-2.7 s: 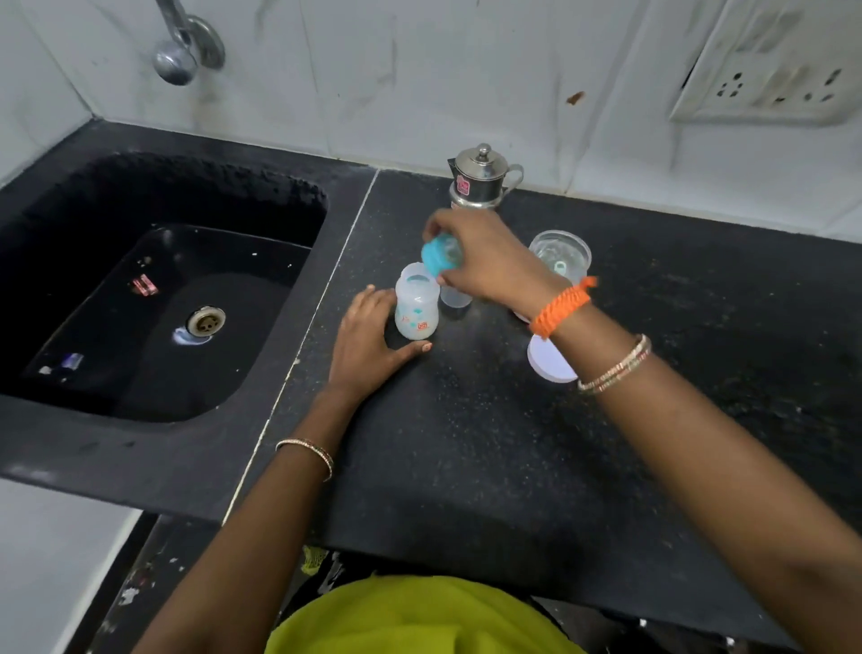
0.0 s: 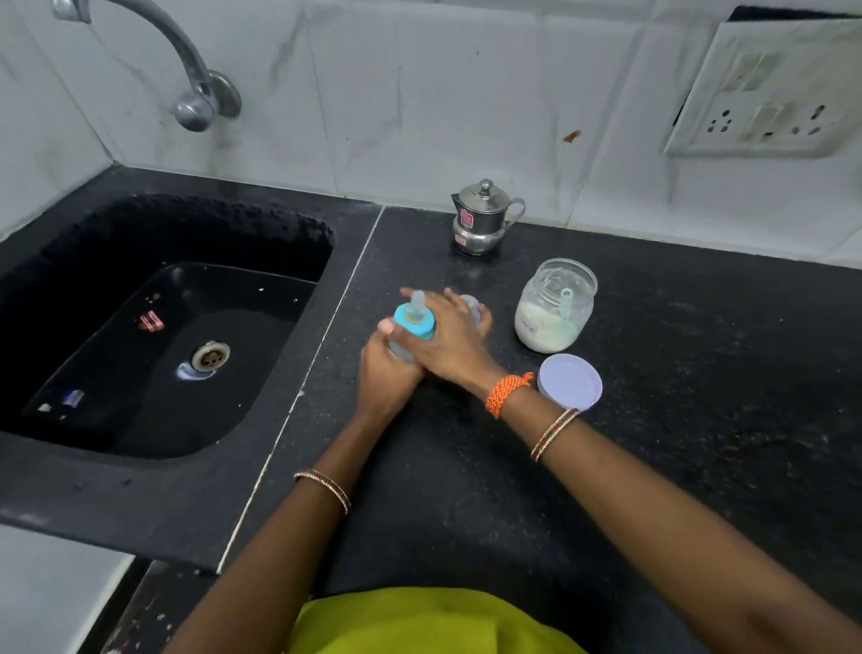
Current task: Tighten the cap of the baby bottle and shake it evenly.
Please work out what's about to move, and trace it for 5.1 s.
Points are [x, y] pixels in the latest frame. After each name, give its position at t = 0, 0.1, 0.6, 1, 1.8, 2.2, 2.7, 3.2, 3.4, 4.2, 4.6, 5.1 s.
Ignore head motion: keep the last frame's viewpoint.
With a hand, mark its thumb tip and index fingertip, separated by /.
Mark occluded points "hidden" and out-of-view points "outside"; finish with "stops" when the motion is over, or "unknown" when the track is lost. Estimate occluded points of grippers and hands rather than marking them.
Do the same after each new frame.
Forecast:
baby bottle with colorful print: hidden [404, 348] [402, 344] [399, 348] [405, 345] [523, 173] [572, 149] [510, 209] [478, 231] [562, 184] [579, 161] [623, 146]
blue screw ring with nipple: [415, 318] [400, 316] [398, 318] [402, 325] [401, 326] [591, 167] [645, 147] [578, 173] [525, 190] [565, 212] [584, 222] [555, 219]
clear dome bottle cap: [470, 307] [470, 307] [416, 272] [401, 306] [402, 300] [630, 161] [691, 146] [618, 157] [557, 166] hidden hidden hidden
right hand: [384, 316]/[398, 302] [431, 279]/[436, 271] [406, 283]/[422, 250] [390, 311]/[391, 285] [388, 352]/[396, 287] [523, 164]/[601, 139] [574, 152]/[651, 124] [529, 205]/[591, 143] [539, 200]/[557, 148] [598, 151]/[571, 155] [610, 151]/[574, 157] [669, 116]/[651, 116]

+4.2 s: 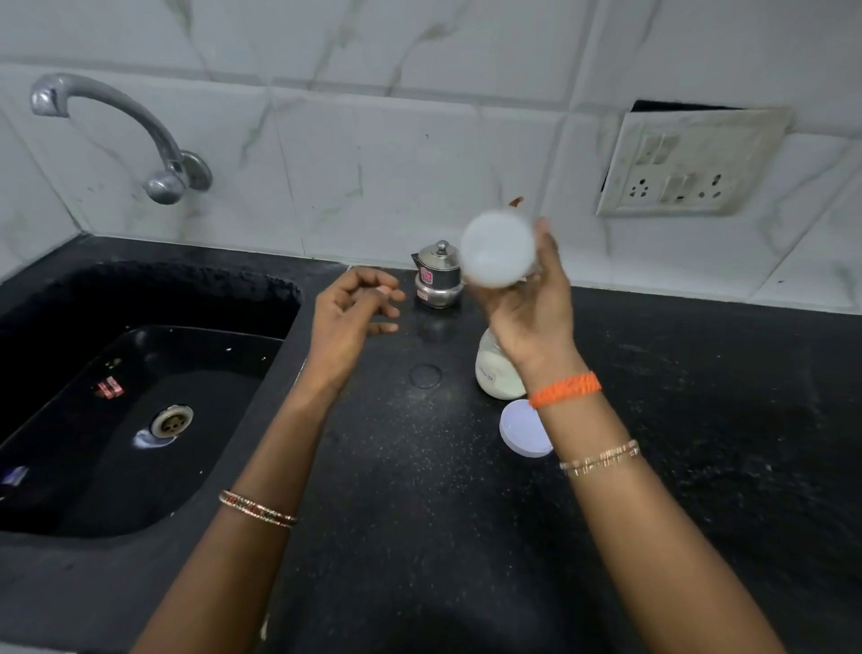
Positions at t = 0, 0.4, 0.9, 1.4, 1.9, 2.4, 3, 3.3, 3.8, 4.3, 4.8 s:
baby bottle with colorful print: [497, 249] [513, 229] [544, 218] [442, 338] [460, 318] [518, 277] [487, 264] [484, 299] [463, 273] [480, 278] [581, 224]
blue screw ring with nipple: [504, 272] [522, 280] [494, 280] [459, 279] [492, 270] [524, 322] [540, 238] [525, 246] [519, 243] [509, 253] [498, 263]
clear dome bottle cap: hidden hidden hidden [469, 244] [509, 241] [524, 336] [539, 273] [548, 234] [543, 235] [530, 239] [517, 243]
left hand: [383, 291]/[393, 287] [380, 292]/[392, 286] [383, 295]/[395, 289] [381, 292]/[392, 289] [428, 316]/[464, 336] [402, 275]/[416, 257] [382, 300]/[401, 294] [394, 298]/[415, 292] [414, 303]/[446, 317] [430, 286]/[441, 252] [384, 319]/[405, 303]
right hand: [524, 222]/[502, 225] [536, 220]/[509, 225] [577, 194]/[564, 193] [445, 304]/[488, 214] [472, 298]/[514, 219] [540, 286]/[506, 280] [552, 230]/[538, 216] [535, 240]/[539, 220] [510, 241]/[526, 218] [517, 253]/[505, 260] [622, 223]/[599, 218]

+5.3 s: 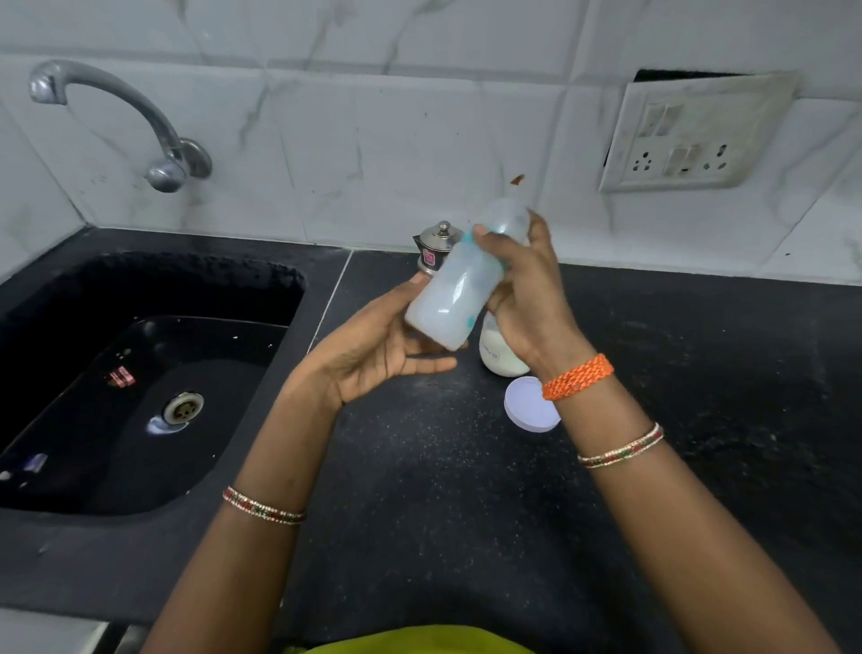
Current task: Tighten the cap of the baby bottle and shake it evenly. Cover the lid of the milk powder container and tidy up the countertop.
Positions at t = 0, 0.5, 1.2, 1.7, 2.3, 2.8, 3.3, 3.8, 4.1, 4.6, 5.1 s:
baby bottle with colorful print: [454, 293] [445, 284] [453, 292] [441, 294] [402, 343] stops
blue screw ring with nipple: [489, 247] [494, 271] [496, 235] [465, 250] [401, 315] stops
clear dome bottle cap: [505, 220] [513, 271] [515, 216] [481, 224] [402, 297] stops
clear milk powder jar: [501, 347] [501, 347] [501, 347] [501, 347] [501, 347] [501, 347] [501, 347] [517, 320] [515, 321] [512, 330] [513, 336]
round lavender jar lid: [531, 405] [531, 405] [531, 405] [531, 405] [531, 405] [531, 405] [542, 395] [516, 292] [510, 296] stops
left hand: [433, 280]/[454, 291] [382, 264]/[400, 244] [348, 284]/[373, 270] [361, 303]/[386, 292] [340, 352]/[361, 340] [428, 372]/[442, 365] [476, 370]/[461, 341] [528, 342]/[489, 291] [527, 342]/[498, 300] stops
right hand: [469, 234]/[494, 206] [471, 267]/[469, 268] [478, 255]/[496, 221] [450, 274]/[475, 217] [391, 332]/[398, 292] [514, 281]/[517, 260] [518, 411]/[565, 343] [516, 328]/[499, 264] [494, 323]/[510, 291] [511, 331]/[486, 293] [489, 322]/[507, 288]

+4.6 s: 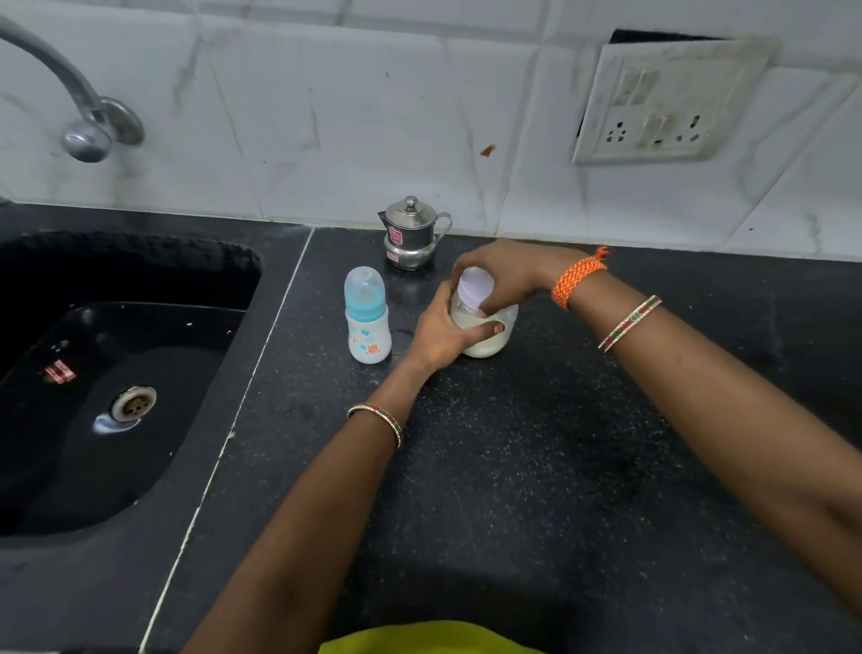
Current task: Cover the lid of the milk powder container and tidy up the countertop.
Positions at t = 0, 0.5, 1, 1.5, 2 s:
clear milk powder jar: [483, 321] [483, 324] [494, 272] [486, 240] [484, 238]
round lavender jar lid: [480, 286] [482, 287] [499, 231] [486, 205] [490, 209]
left hand: [500, 327]/[466, 280] [506, 330]/[470, 286] [428, 292]/[421, 231] [368, 216]/[385, 177] [345, 341]/[349, 321]
right hand: [483, 316]/[456, 275] [460, 306]/[478, 269] [484, 254]/[488, 218] [485, 230]/[475, 195] [364, 354]/[372, 309]

